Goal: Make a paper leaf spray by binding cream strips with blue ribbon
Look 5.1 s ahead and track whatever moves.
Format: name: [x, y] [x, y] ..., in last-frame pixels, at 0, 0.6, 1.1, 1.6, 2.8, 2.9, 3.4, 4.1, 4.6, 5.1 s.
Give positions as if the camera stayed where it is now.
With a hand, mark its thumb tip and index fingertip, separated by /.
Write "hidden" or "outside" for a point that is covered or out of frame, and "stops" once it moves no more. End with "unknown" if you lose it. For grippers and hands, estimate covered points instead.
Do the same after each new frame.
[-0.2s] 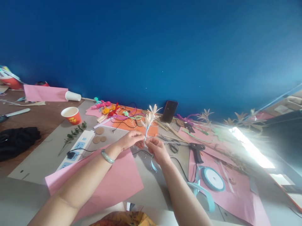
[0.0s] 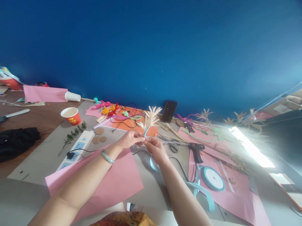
cream paper leaf spray: [151, 120] [145, 122] stops
light blue ribbon strand: [191, 185] [193, 186] [197, 187] [160, 158] [166, 173] [163, 175] [156, 172] [154, 170] stops
black hot glue gun: [196, 151] [196, 151] [196, 151] [196, 151] [202, 149] [193, 150] [161, 154] [158, 153] stops
right hand: [144, 141]/[146, 144] [144, 142]/[145, 144] [148, 140]/[150, 144] [160, 145]/[160, 147] [194, 150]/[193, 151] [187, 153]/[183, 154] [157, 159]/[157, 167] [155, 156]/[156, 169] stops

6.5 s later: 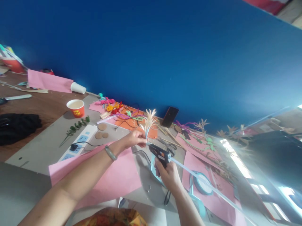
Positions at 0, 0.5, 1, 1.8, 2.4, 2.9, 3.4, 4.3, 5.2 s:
light blue ribbon strand: [154, 171] [155, 175] [160, 175] [161, 175] [160, 173] [155, 169] [159, 173] stops
black hot glue gun: [159, 155] [174, 154] [182, 152] [184, 147] [184, 150] stops
right hand: [156, 158]/[157, 171] [169, 156]/[167, 165] [177, 153]/[179, 157] [178, 148]/[180, 152] [167, 150]/[170, 149] [149, 149]/[148, 142] [149, 146]/[150, 151] [148, 145]/[153, 148] [148, 146]/[152, 149]

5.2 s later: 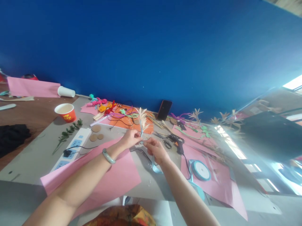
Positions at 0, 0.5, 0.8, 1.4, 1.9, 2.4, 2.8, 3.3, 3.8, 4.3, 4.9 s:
cream paper leaf spray: [143, 122] [141, 121] [138, 121] [142, 122] [141, 121] [139, 120] [131, 123] [132, 120] stops
light blue ribbon strand: [156, 168] [157, 169] [157, 169] [158, 169] [157, 167] [173, 173] [150, 162] [159, 168] [158, 168] [160, 169] [161, 168]
black-handled scissors: [166, 142] [166, 142] [166, 142] [166, 142] [166, 142] [166, 142] [166, 142] [168, 141] [167, 139] [174, 135] [175, 142]
right hand: [143, 142]/[148, 144] [144, 142]/[149, 144] [145, 143]/[149, 144] [145, 145]/[149, 145] [147, 145]/[149, 144] [140, 146]/[140, 149] [142, 146]/[145, 151] [171, 144]/[170, 143] [169, 143]/[168, 142] [178, 136]/[178, 130] [175, 151]/[173, 138]

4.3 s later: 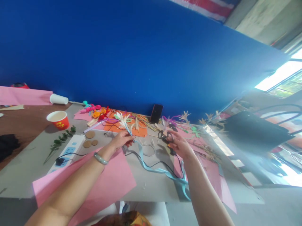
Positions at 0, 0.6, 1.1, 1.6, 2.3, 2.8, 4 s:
light blue ribbon strand: [153, 170] [154, 169] [148, 167] [145, 164] [145, 163] [145, 162] [144, 159]
black-handled scissors: [165, 136] [165, 142] [162, 158] [167, 163] [150, 160] [150, 159] [146, 156]
right hand: [168, 137]/[168, 132] [165, 151]/[164, 139] [169, 172]/[160, 159] [163, 181]/[155, 170] [152, 167]/[150, 168] [148, 164]/[154, 167] [144, 161]/[151, 164]

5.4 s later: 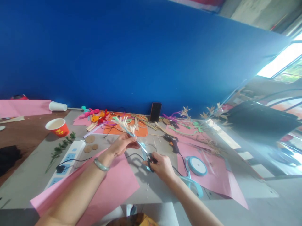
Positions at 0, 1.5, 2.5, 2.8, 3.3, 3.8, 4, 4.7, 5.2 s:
light blue ribbon strand: [146, 160] [146, 160] [146, 161] [146, 161] [153, 171] stops
black-handled scissors: [148, 154] [148, 156] [147, 155] [147, 155] [152, 154] [157, 153] [158, 155] [167, 159] [167, 159]
right hand: [145, 160]/[153, 164] [144, 161]/[152, 162] [145, 161]/[153, 160] [144, 160]/[152, 160] [148, 157]/[155, 160] [162, 153]/[164, 158] [166, 154]/[164, 157] [135, 145]/[134, 146] [139, 145]/[137, 147]

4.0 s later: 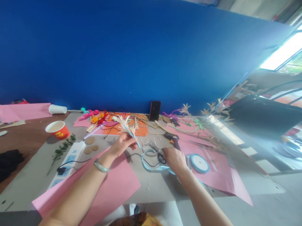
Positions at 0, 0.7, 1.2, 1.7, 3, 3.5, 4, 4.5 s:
cream paper leaf spray: [126, 127] [124, 126] [129, 128] [132, 124] [135, 120] [146, 122] [152, 129] [154, 128]
black-handled scissors: [159, 154] [168, 159] stops
left hand: [137, 138]/[136, 142] [136, 136]/[134, 141] [138, 138]/[134, 140] [141, 141]/[138, 142] [142, 140]/[140, 144] [143, 141]/[139, 144] [146, 146]/[141, 149] [139, 137]/[142, 146]
right hand: [166, 153]/[165, 156] [135, 145]/[134, 146] [139, 145]/[137, 146] [141, 143]/[139, 147] [141, 143]/[139, 146] [144, 141]/[143, 141] [145, 141]/[147, 146] [147, 140]/[148, 145]

